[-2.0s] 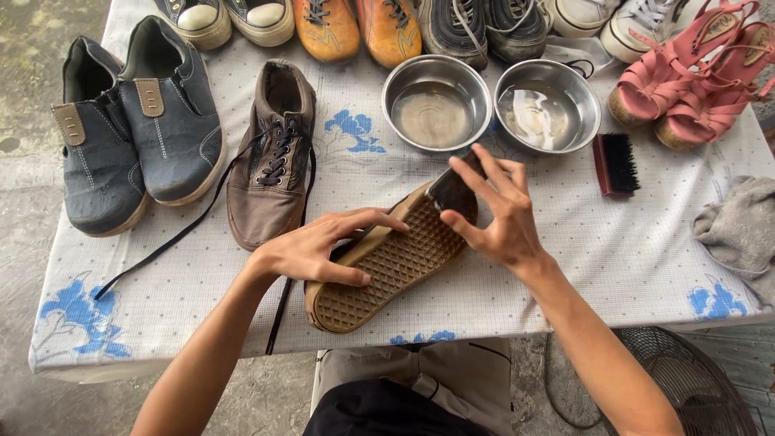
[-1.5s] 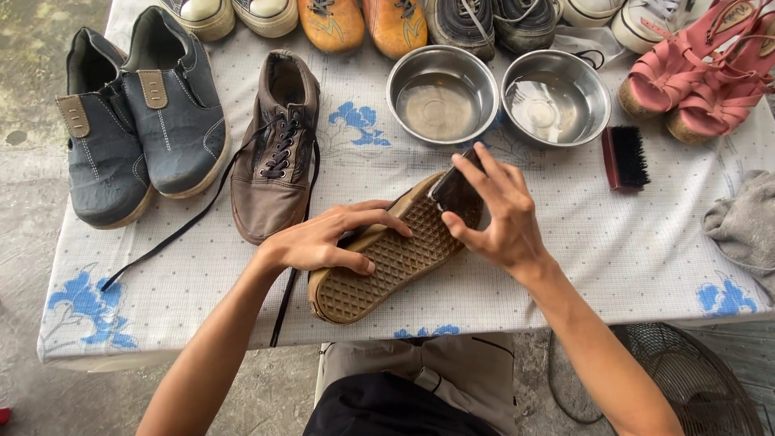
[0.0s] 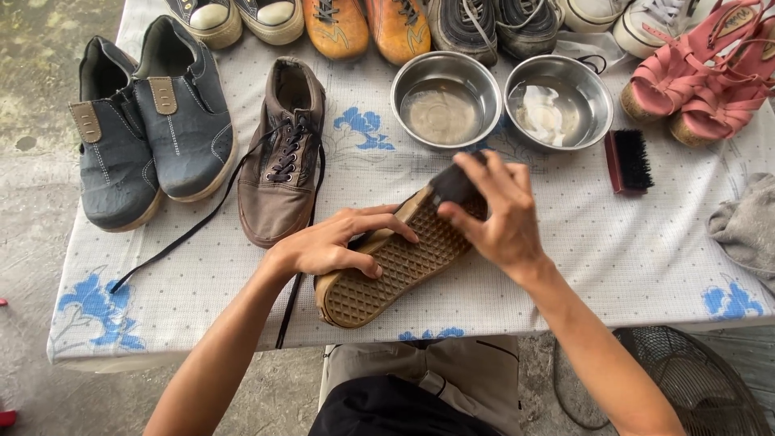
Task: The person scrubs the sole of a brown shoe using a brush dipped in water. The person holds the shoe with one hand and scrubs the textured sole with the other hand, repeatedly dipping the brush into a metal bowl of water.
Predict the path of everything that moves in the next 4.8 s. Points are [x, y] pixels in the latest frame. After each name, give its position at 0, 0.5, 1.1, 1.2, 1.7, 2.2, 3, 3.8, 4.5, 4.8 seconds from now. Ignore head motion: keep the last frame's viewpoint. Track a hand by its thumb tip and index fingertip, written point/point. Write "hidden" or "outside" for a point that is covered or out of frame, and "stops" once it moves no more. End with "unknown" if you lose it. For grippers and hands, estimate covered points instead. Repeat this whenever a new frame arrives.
dark scrubbing brush: [457, 180] [474, 169] [447, 195] [470, 172] [462, 180] [434, 204] [464, 176] [439, 200] [442, 202] [438, 212]
left hand: [378, 273]/[415, 239] [379, 274]/[417, 241] [377, 269]/[411, 243] [378, 271]/[414, 245] [379, 268]/[410, 263] [374, 264]/[406, 259] stops
right hand: [441, 210]/[456, 159] [457, 198]/[479, 152] [434, 236]/[446, 177] [453, 203]/[474, 156] [444, 212]/[465, 159] [417, 247]/[432, 184] [442, 204]/[468, 155] [418, 239]/[440, 177] stops

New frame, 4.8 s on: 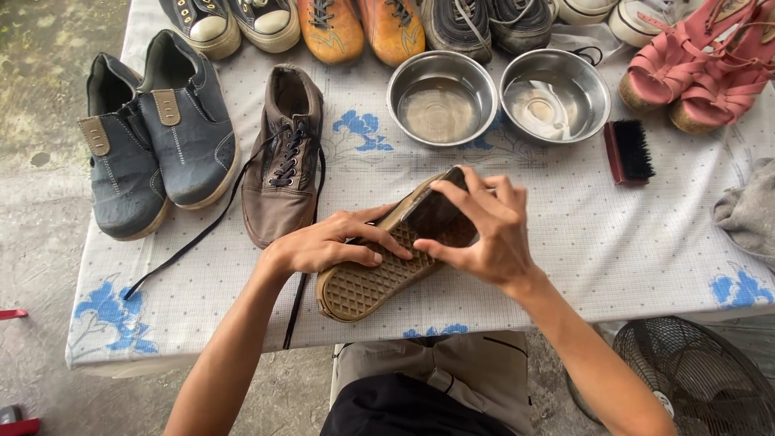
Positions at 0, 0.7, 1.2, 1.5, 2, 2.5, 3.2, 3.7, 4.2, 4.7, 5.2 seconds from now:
dark scrubbing brush: [437, 208] [452, 181] [441, 196] [460, 185] [447, 210] [455, 211] [462, 215] [462, 221] [486, 208] [466, 228] [470, 237]
right hand: [420, 235]/[438, 179] [426, 216]/[453, 159] [421, 227]/[443, 171] [438, 214]/[458, 164] [427, 245]/[447, 187] [432, 240]/[456, 186] [439, 247]/[461, 194] [441, 251]/[464, 200] [459, 237]/[487, 190] [446, 264]/[465, 208] [449, 280]/[464, 220]

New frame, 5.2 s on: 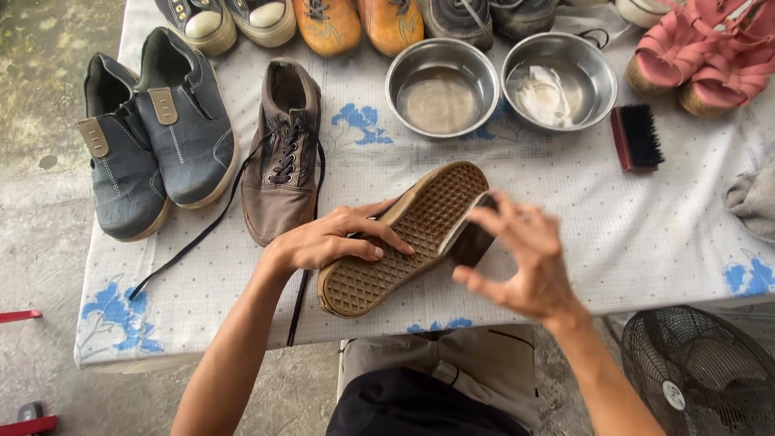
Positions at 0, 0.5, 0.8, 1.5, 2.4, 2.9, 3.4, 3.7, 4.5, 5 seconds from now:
dark scrubbing brush: [471, 233] [495, 197] [479, 203] [485, 188] [453, 187] [449, 188] [444, 190] [440, 194] [446, 168] [441, 179]
left hand: [378, 256]/[410, 252] [380, 249]/[412, 245] [381, 247]/[411, 245] [379, 248]/[409, 246] [378, 254]/[409, 251] [381, 256]/[412, 252] [362, 292]/[405, 250] stops
right hand: [451, 276]/[465, 215] [479, 237]/[489, 174] [470, 243]/[474, 183] [467, 222]/[480, 168] [435, 218]/[451, 161] [433, 222]/[446, 164] [433, 232]/[441, 168] [428, 236]/[433, 173] [423, 198]/[440, 146] [425, 219]/[435, 162]

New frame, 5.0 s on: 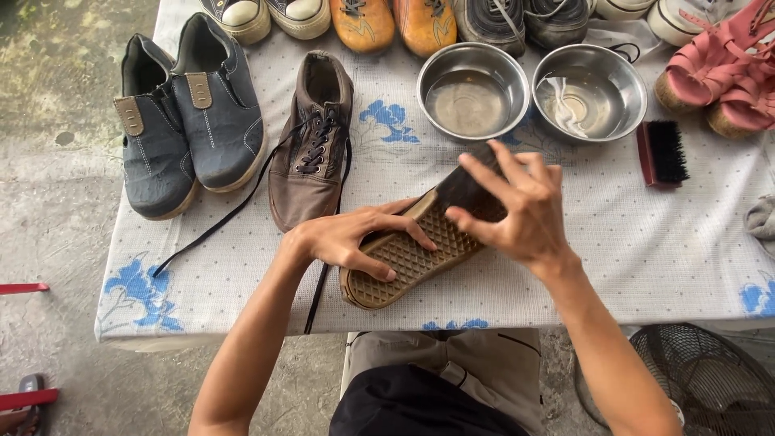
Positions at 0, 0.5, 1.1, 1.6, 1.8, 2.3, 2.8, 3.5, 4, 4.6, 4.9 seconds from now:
dark scrubbing brush: [467, 179] [469, 196] [465, 195] [464, 185] [471, 180] [488, 168] [476, 179] [490, 168] [454, 186] [486, 165] [494, 162]
right hand: [450, 217]/[462, 162] [451, 233]/[462, 178] [449, 232]/[460, 176] [439, 224]/[454, 173] [441, 216]/[463, 166] [453, 195]/[486, 149] [444, 205]/[471, 162] [456, 188]/[485, 147] [426, 220]/[448, 171] [460, 190]/[486, 148] [468, 183]/[493, 145]

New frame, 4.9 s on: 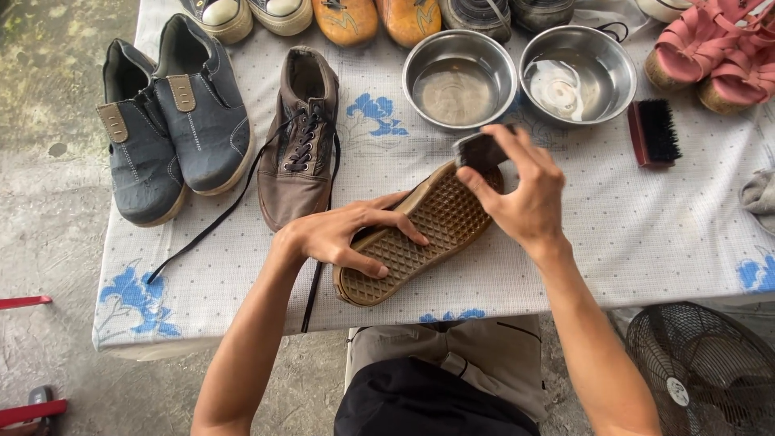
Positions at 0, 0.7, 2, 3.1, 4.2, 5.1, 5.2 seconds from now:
dark scrubbing brush: [483, 150] [468, 154] [473, 158] [481, 172] [482, 202] [514, 177] [483, 209]
right hand: [458, 172]/[481, 132] [438, 183]/[461, 137] [442, 191]/[467, 143] [461, 203]/[482, 150] [469, 242]/[472, 182] [478, 216]/[496, 168] [462, 248]/[470, 196]

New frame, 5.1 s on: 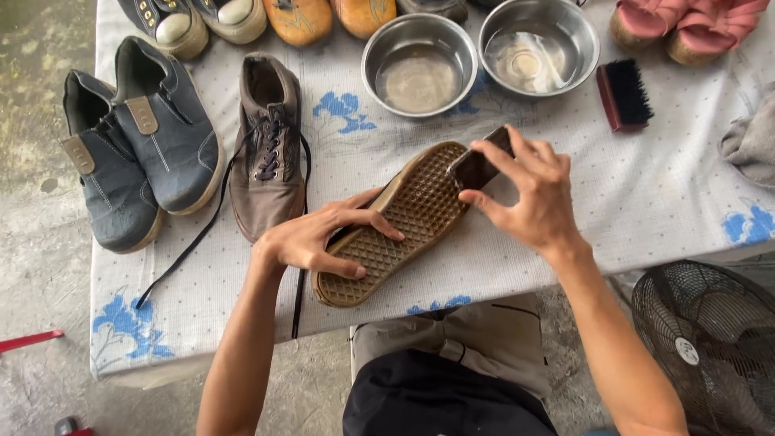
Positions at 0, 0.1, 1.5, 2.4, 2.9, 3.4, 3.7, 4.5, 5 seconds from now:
dark scrubbing brush: [482, 162] [454, 198] [472, 158] [470, 157] [467, 155] [458, 145] [459, 140] [450, 196] [471, 181]
right hand: [451, 205]/[463, 155] [438, 240]/[441, 187] [454, 198]/[462, 146] [471, 198]/[463, 143] [464, 196]/[458, 143] [436, 172]/[448, 136] [437, 173]/[448, 134] [444, 232]/[447, 178] [456, 217]/[464, 163]

